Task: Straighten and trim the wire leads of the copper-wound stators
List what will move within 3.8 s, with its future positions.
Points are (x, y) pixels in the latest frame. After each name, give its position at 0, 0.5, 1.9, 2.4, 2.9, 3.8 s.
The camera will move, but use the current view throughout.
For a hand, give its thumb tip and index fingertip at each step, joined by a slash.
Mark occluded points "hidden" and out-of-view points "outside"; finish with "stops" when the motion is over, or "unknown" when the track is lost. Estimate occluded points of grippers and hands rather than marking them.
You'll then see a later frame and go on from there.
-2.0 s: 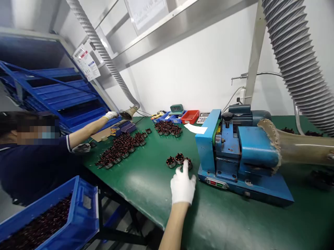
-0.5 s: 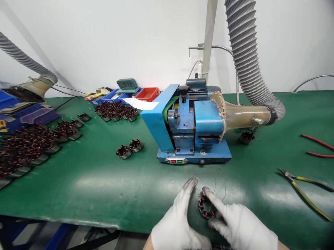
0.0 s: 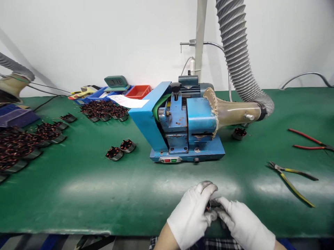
copper-wound stator: (211, 206) (213, 203) (201, 204) (203, 206) (209, 210) (211, 208)
left hand: (210, 213)/(218, 190) (208, 207)/(215, 206) (207, 213)/(203, 183) (208, 208)/(205, 190) (217, 227)/(220, 231) (216, 223)/(224, 218)
right hand: (220, 210)/(210, 205) (222, 194)/(224, 204) (217, 200)/(211, 201) (228, 200)/(217, 202) (227, 203)/(222, 209) (224, 199)/(222, 205)

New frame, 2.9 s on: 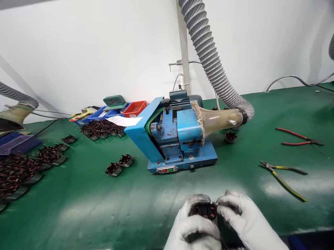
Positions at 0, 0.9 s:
left hand: (211, 231)/(214, 233) (211, 226)/(217, 220)

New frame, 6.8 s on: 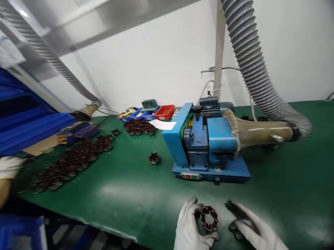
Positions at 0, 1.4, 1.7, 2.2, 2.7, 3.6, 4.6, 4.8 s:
copper-wound stator: (209, 219) (229, 226) (238, 230) (240, 229) hidden hidden outside (243, 242)
left hand: (207, 232)/(198, 203) outside/(225, 194) outside/(245, 203) (237, 237)/(246, 230) (238, 236)/(250, 241) (240, 234)/(251, 235) outside/(240, 224) outside
right hand: (233, 219)/(226, 202) outside/(226, 208) (249, 242)/(227, 208) (247, 231)/(247, 244) (268, 214)/(268, 224) (256, 232)/(250, 238) (260, 237)/(260, 249) (268, 238)/(258, 239)

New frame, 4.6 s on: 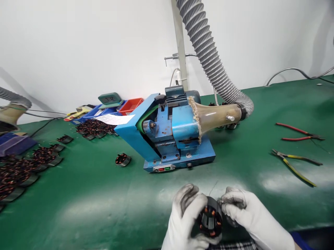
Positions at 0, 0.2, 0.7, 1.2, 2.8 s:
copper-wound stator: (210, 219) (207, 212) (205, 207) (209, 213) hidden
yellow-handled cutting pliers: (292, 162) (292, 162) (292, 162) (292, 162) (244, 234)
left hand: (208, 227)/(203, 199) (216, 233)/(219, 232) (212, 222)/(209, 214) (212, 222)/(218, 214) (211, 215)/(220, 216)
right hand: (219, 204)/(219, 214) (225, 202)/(218, 206) (222, 210)/(220, 216) (216, 201)/(219, 211) (243, 248)/(232, 228)

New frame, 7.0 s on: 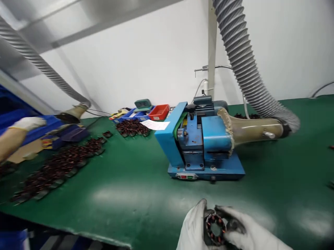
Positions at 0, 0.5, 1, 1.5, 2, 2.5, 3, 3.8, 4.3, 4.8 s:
copper-wound stator: (216, 228) (224, 231) (224, 231) (223, 230) (226, 237) (227, 235) (238, 239) (236, 231) (235, 231) (235, 228)
left hand: (212, 247)/(203, 204) outside/(222, 219) (227, 242)/(224, 216) outside/(216, 202) outside/(228, 224) (228, 245)/(226, 216) (231, 245)/(242, 221) (235, 245)/(246, 244) (235, 245)/(248, 247) (235, 244)/(248, 238)
right hand: (228, 229)/(218, 209) (256, 208)/(256, 208) outside/(234, 249) (245, 229)/(228, 217) (265, 224)/(250, 218) outside/(222, 210) (247, 242)/(233, 233) (259, 227)/(257, 227) (277, 236)/(274, 232) (259, 239)/(247, 240)

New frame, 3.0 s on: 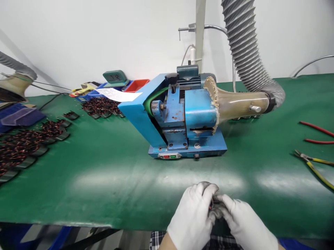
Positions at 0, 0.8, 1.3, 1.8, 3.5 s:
copper-wound stator: (214, 205) (213, 199) (212, 199) (213, 197) (212, 221)
left hand: (208, 210)/(219, 191) (211, 210)/(221, 208) (211, 210)/(223, 210) (212, 210)/(223, 204) (219, 227)/(212, 201)
right hand: (221, 205)/(210, 200) (233, 194)/(231, 194) (247, 199)/(245, 196) (232, 203)/(222, 205) (234, 209)/(229, 219)

